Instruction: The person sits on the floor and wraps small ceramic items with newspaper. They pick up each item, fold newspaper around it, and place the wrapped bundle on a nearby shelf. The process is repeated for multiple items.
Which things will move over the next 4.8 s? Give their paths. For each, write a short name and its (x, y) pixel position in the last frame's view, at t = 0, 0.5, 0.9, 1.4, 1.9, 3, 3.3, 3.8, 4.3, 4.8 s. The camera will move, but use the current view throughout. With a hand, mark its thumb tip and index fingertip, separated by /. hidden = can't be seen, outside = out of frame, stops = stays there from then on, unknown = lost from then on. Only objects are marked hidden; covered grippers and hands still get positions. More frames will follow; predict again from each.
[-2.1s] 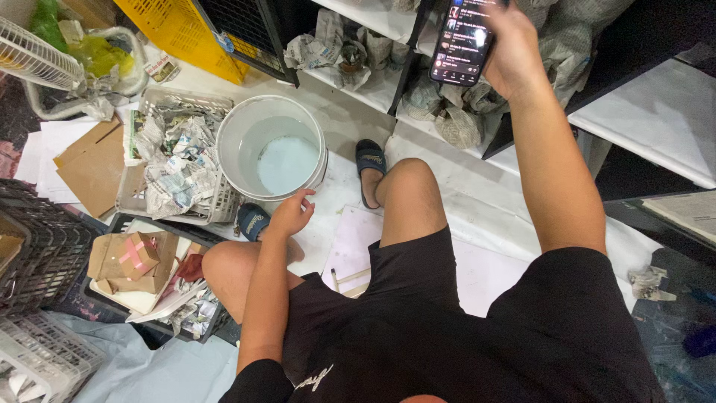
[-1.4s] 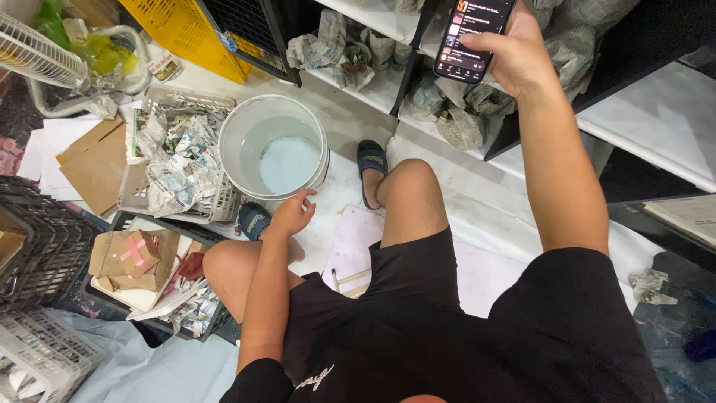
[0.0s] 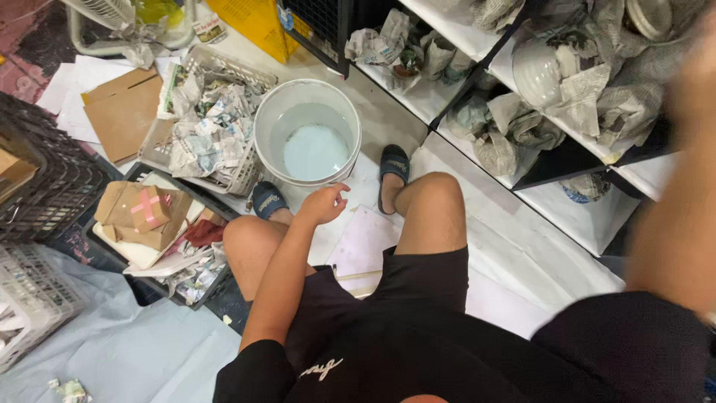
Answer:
newspaper piece with blue headline: hidden hidden hidden hidden (364, 76) (319, 154) (320, 152) (392, 159) (408, 186) (394, 190)
small clear glass: hidden hidden hidden hidden hidden hidden (307, 175) (307, 162) (327, 156) (363, 132)
left hand: (344, 203)/(347, 191) (351, 204)/(354, 191) (354, 201)/(357, 188) (354, 202)/(358, 189) (340, 171)/(347, 165) (301, 160)/(315, 157) (303, 162)/(315, 157) (299, 156)/(322, 162) (339, 161)/(335, 152) (372, 146)/(369, 130)
right hand: (562, 49)/(580, 5) (441, 4)/outside outside outside (386, 73)/(394, 30) (331, 138)/(326, 136) (335, 135)/(329, 133) (380, 121)/(373, 124) (394, 131)/(387, 144) (390, 135)/(385, 143)

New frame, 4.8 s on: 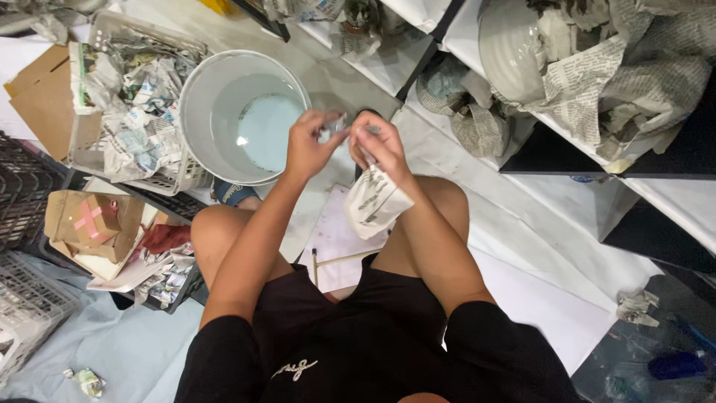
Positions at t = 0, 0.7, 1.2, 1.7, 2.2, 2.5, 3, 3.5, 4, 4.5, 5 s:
newspaper piece with blue headline: (376, 197) (375, 189) (378, 179) (378, 177) (318, 154) (261, 165) (242, 184) (262, 189) (266, 171) (271, 174) (273, 179)
small clear glass: (330, 129) (383, 73) (396, 64) (386, 59) stops
left hand: (347, 133)/(341, 115) (387, 86)/(382, 64) (399, 75)/(394, 58) (391, 88)/(384, 63) (322, 195)/(308, 150) (237, 183)/(242, 175) (195, 183)/(202, 173) (216, 179)/(225, 176) (265, 183)/(266, 175) (253, 179)/(255, 172) (247, 178)/(240, 166)
right hand: (363, 130)/(359, 139) (363, 126)/(361, 133) (367, 116)/(363, 125) (369, 112)/(365, 119) (332, 99)/(329, 107) (296, 150)/(293, 139) (272, 201)/(264, 182) (272, 179)/(271, 177) (278, 153)/(281, 153) (283, 152)/(286, 154) (286, 155)/(286, 146)

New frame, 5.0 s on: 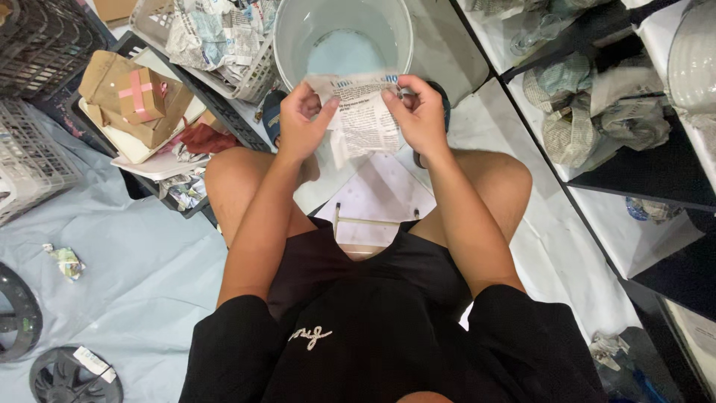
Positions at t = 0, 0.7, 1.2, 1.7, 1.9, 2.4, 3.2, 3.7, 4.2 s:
newspaper piece with blue headline: (360, 115) (356, 121) (356, 120) (365, 125) (364, 126) (358, 126) (371, 122) (368, 135) (377, 138)
left hand: (335, 103)/(333, 87) (327, 100)/(328, 93) (330, 103)/(328, 87) (331, 109)/(335, 98) (330, 109)/(334, 103) (317, 115)/(327, 119) (362, 116)/(361, 111) (364, 122)/(363, 116) (359, 122)/(355, 118)
right hand: (386, 95)/(388, 86) (382, 96)/(384, 92) (384, 97)/(384, 86) (381, 106)/(383, 93) (380, 107)/(382, 97) (380, 99)/(375, 77) (388, 118)/(387, 90) (378, 117)/(374, 109) (398, 101)/(395, 95)

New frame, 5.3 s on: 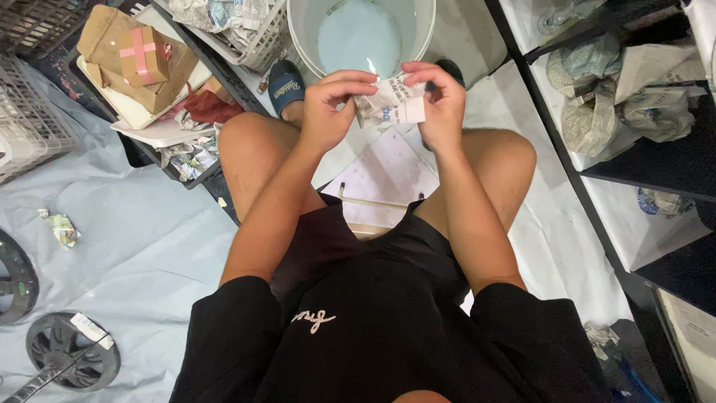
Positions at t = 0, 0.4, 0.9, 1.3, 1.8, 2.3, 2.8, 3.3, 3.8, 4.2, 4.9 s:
newspaper piece with blue headline: (390, 102) (395, 103) (388, 111) (395, 119) (388, 111) (376, 104) stops
left hand: (358, 96)/(372, 87) (363, 107)/(383, 95) (380, 103)/(382, 92) (384, 117)/(381, 112) (366, 103)/(376, 94) (355, 92)/(363, 93) (365, 87)/(366, 80) (371, 99)/(370, 91) (375, 104)/(373, 98) (364, 110)/(383, 99) (370, 102)/(371, 93)
right hand: (409, 87)/(407, 82) (404, 95)/(422, 54) (401, 91)/(399, 85) (403, 88)/(397, 83) (394, 107)/(391, 94) (386, 121)/(376, 105) (390, 104)/(388, 83) (390, 98)/(389, 93) (395, 92)/(389, 92) (400, 95)/(387, 87) (390, 99)/(388, 90)

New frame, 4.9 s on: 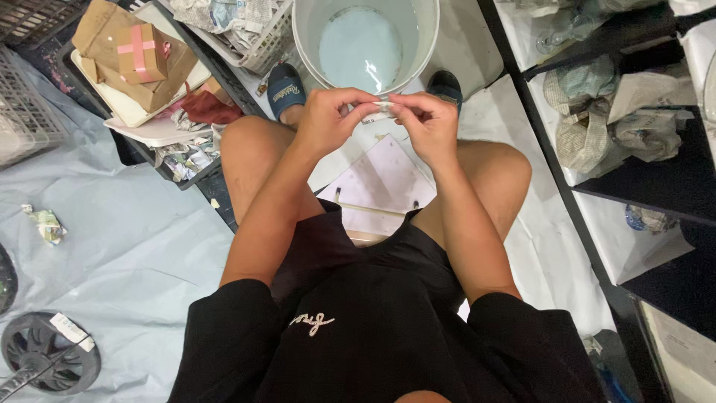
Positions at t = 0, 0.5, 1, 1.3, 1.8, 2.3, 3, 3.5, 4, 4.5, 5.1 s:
newspaper piece with blue headline: (380, 110) (307, 98) (210, 38) hidden hidden hidden hidden hidden hidden hidden hidden
crumpled newspaper piece with dense print: hidden hidden hidden hidden hidden outside outside (432, 120) (394, 92) (398, 93) (438, 99)
left hand: (375, 108)/(376, 99) (286, 95)/(284, 93) (226, 37)/(206, 22) (259, 36)/(242, 6) (428, 94)/(437, 39) (434, 119)/(458, 76) (439, 121)/(460, 92) (410, 90)/(426, 93) (381, 105)/(379, 84) (375, 92)/(385, 78) (395, 97)/(402, 81)
right hand: (393, 105)/(392, 96) (353, 111)/(357, 83) (345, 119)/(347, 83) (369, 106)/(367, 78) (443, 105)/(457, 75) (664, 17)/outside outside (485, 128)/(493, 115) (397, 102)/(421, 52) (413, 74)/(407, 59) (481, 94)/(483, 78)

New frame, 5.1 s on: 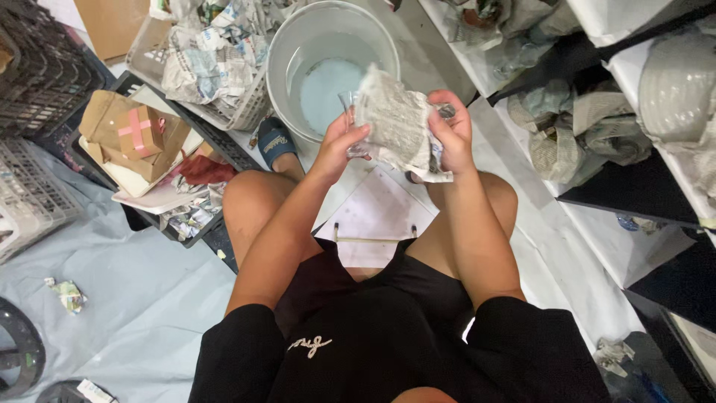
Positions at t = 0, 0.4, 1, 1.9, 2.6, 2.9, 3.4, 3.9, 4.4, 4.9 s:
crumpled newspaper piece with dense print: (397, 123) (447, 195) (483, 222) (509, 212) (355, 166) (347, 159) (356, 116) (361, 127) (361, 142) (353, 115)
small clear glass: (350, 110) (379, 117) outside (676, 1) hidden hidden hidden hidden hidden hidden
left hand: (364, 127)/(370, 114) (382, 114)/(392, 107) (629, 23)/outside (608, 45)/outside (358, 151)/(358, 140) (350, 146)/(347, 138) (343, 120)/(346, 108) (330, 103)/(335, 102) (341, 107)/(343, 103) (344, 111)/(344, 108)
right hand: (435, 115)/(435, 101) (512, 151)/(503, 148) (555, 177)/(533, 170) (533, 167)/(517, 155) (379, 142)/(381, 94) (395, 101)/(403, 65) (375, 111)/(369, 100) (381, 107)/(378, 123) (386, 100)/(389, 101) (386, 114)/(397, 94)

